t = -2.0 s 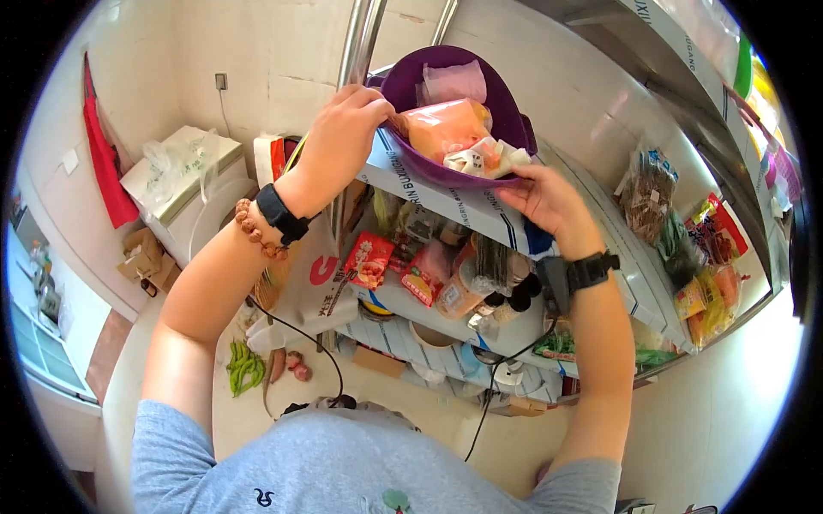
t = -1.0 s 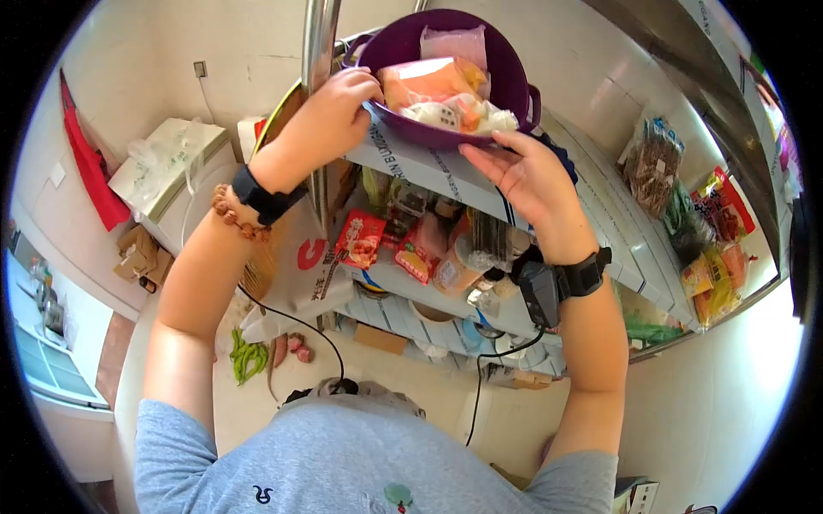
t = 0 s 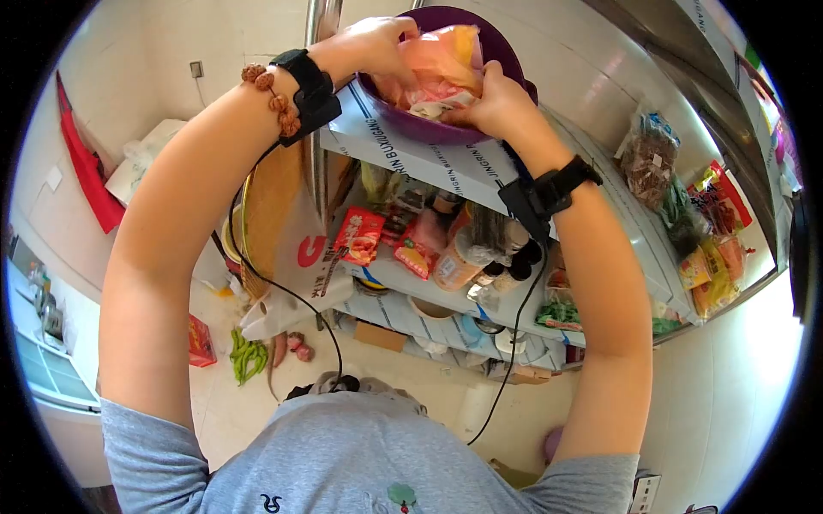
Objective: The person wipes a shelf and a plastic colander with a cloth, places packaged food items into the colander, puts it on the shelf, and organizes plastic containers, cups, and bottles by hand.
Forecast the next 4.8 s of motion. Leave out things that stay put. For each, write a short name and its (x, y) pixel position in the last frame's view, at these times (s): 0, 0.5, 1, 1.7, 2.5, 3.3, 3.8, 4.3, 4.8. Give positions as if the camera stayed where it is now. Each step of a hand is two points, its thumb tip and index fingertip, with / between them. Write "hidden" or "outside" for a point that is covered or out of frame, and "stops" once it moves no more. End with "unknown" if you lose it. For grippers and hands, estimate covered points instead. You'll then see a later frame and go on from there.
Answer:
orange food packet: (440, 64) (434, 71) (442, 73) (433, 69) (435, 70) (447, 86) stops
pink plastic bag: (469, 49) (469, 49) (469, 49) (461, 41) (490, 12) (475, 54) (434, 43) (420, 52) (417, 82)
left hand: (409, 76)/(411, 37) (398, 94)/(408, 49) (409, 96)/(429, 51) (414, 95)/(417, 84) (416, 101)/(417, 93) (431, 73)/(461, 44) (423, 94)/(391, 42) (401, 51)/(389, 12) (393, 88)/(389, 76)
right hand: (444, 117)/(482, 79) (448, 126)/(451, 93) (467, 88)/(460, 56) (473, 82)/(475, 73) outside (485, 64)/(492, 35) (479, 91)/(469, 52) (492, 81)/(481, 73) (470, 92)/(458, 76)

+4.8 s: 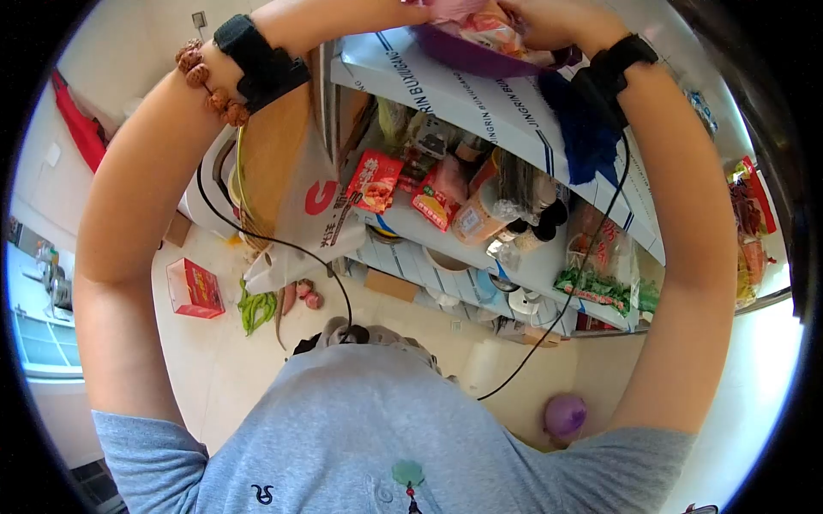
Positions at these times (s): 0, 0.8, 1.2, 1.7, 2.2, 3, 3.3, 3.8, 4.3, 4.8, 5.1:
pink plastic bag: (453, 9) hidden hidden outside outside hidden hidden hidden hidden hidden hidden
small silver foil packet: (503, 252) (503, 252) (503, 252) (503, 252) (502, 253) (476, 483) outside outside outside stops
left hand: (422, 14)/(417, 1) (417, 169)/(467, 165) (434, 242)/(451, 253) (490, 299)/(491, 283) (455, 279)/(458, 257) (469, 476)/(476, 473) outside outside outside (480, 506)/(493, 497) (485, 501)/(494, 497)
right hand: (511, 30)/(497, 13) (446, 269)/(446, 228) (477, 298)/(495, 278) (525, 308)/(534, 306) (511, 261)/(520, 269) (470, 492)/(468, 492) outside outside outside outside outside

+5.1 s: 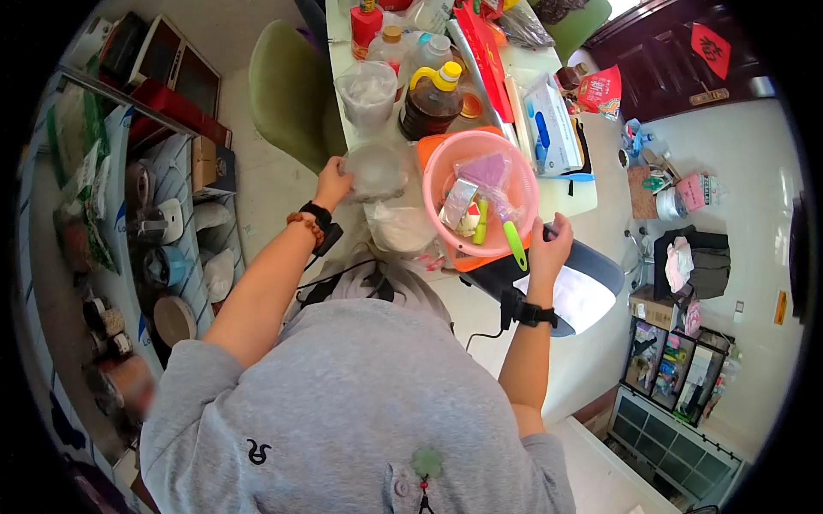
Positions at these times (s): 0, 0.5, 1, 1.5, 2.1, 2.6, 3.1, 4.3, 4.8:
clear round containers in a plastic bag: (377, 171) (375, 173) (385, 181) (386, 179) (354, 165) (326, 151) (336, 151) (377, 141) (313, 170)
small clear plastic cup: hidden (408, 157) (423, 136) (474, 173) (482, 173) stops
left hand: (352, 174)/(346, 161) (350, 179)/(346, 165) (351, 180)/(353, 173) (362, 188)/(358, 184) (334, 184)/(337, 172) (299, 179)/(319, 164) (296, 180)/(312, 172) (293, 180)/(241, 127) (278, 188)/(286, 163)
right hand: (538, 220)/(556, 215) (384, 178)/(394, 175) (444, 154)/(443, 143) (488, 182)/(497, 182) (389, 173)/(397, 149) (354, 197)/(366, 142) (395, 191)/(404, 180) (430, 146)/(429, 136) (367, 195)/(377, 174)

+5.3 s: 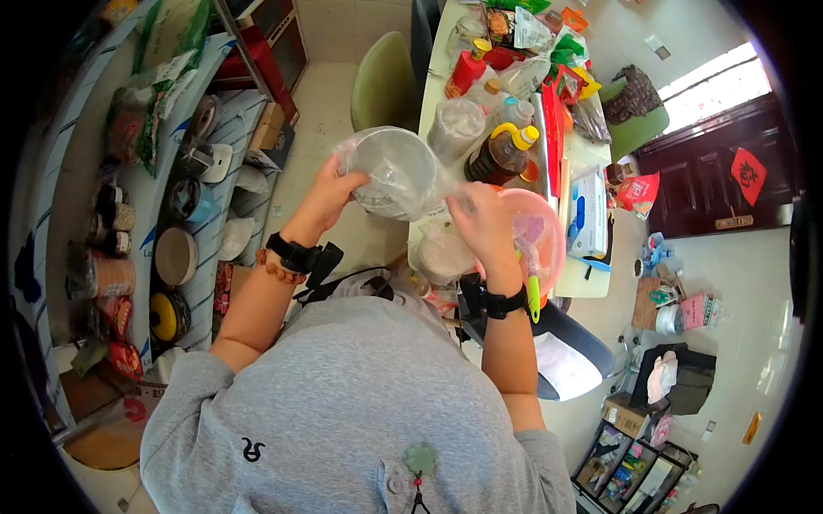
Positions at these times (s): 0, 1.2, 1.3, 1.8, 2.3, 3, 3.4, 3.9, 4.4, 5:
clear round containers in a plastic bag: (393, 172) (382, 200) (376, 200) (335, 266) (312, 291) (156, 290) (41, 255) hidden hidden hidden
left hand: (365, 177)/(365, 145) (359, 184)/(375, 162) (348, 187)/(370, 161) (301, 238)/(340, 222) (309, 318)/(290, 286) (153, 333)/(149, 333) unknown
right hand: (452, 201)/(461, 186) (380, 221)/(371, 215) (383, 216)/(372, 217) (356, 266)/(341, 276) (344, 281)/(316, 262) (190, 273)/(166, 249) (39, 241)/(29, 225) unknown

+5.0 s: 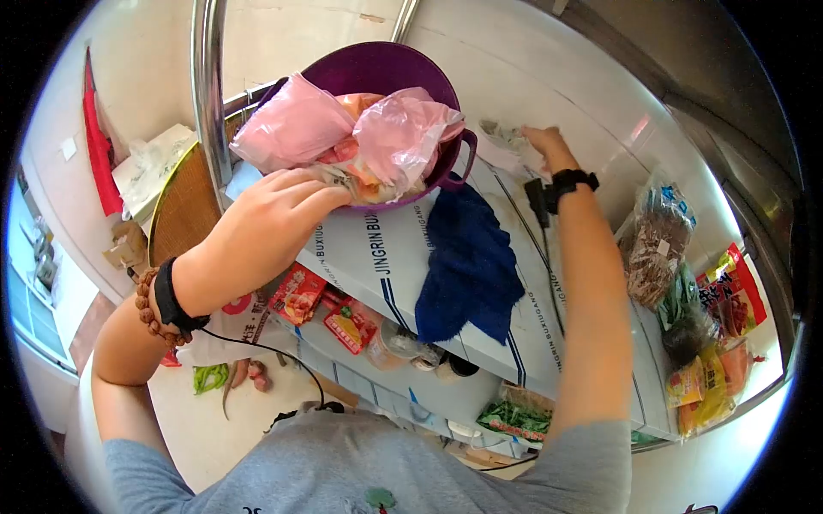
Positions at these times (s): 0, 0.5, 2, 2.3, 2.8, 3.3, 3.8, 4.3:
purple plastic colander: (363, 126) (449, 143) (618, 272) stops
orange food packet: (354, 128) (441, 155) hidden hidden hidden hidden hidden hidden
pink plastic bag: (347, 131) (430, 130) (631, 283) stops
clear round containers in a plastic bag: (507, 146) hidden hidden hidden hidden hidden hidden (550, 513)
left hand: (317, 219)/(345, 196) (412, 217)/(459, 191) outside outside outside outside outside unknown
right hand: (516, 125)/(529, 132) (532, 152)/(525, 135) outside/(635, 512) unknown

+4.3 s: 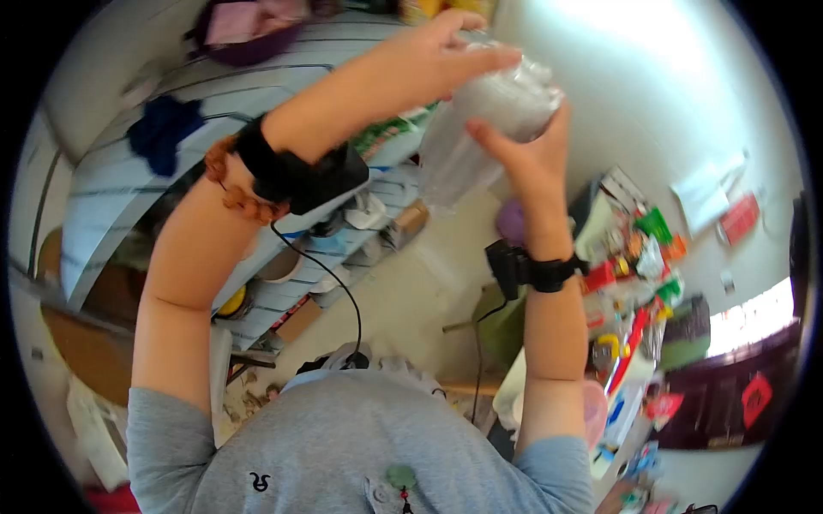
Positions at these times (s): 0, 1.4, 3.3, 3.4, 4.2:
left hand: (512, 62)/(487, 35) (48, 146)/(47, 141) unknown
right hand: (472, 123)/(531, 81) (45, 138)/(61, 98) unknown

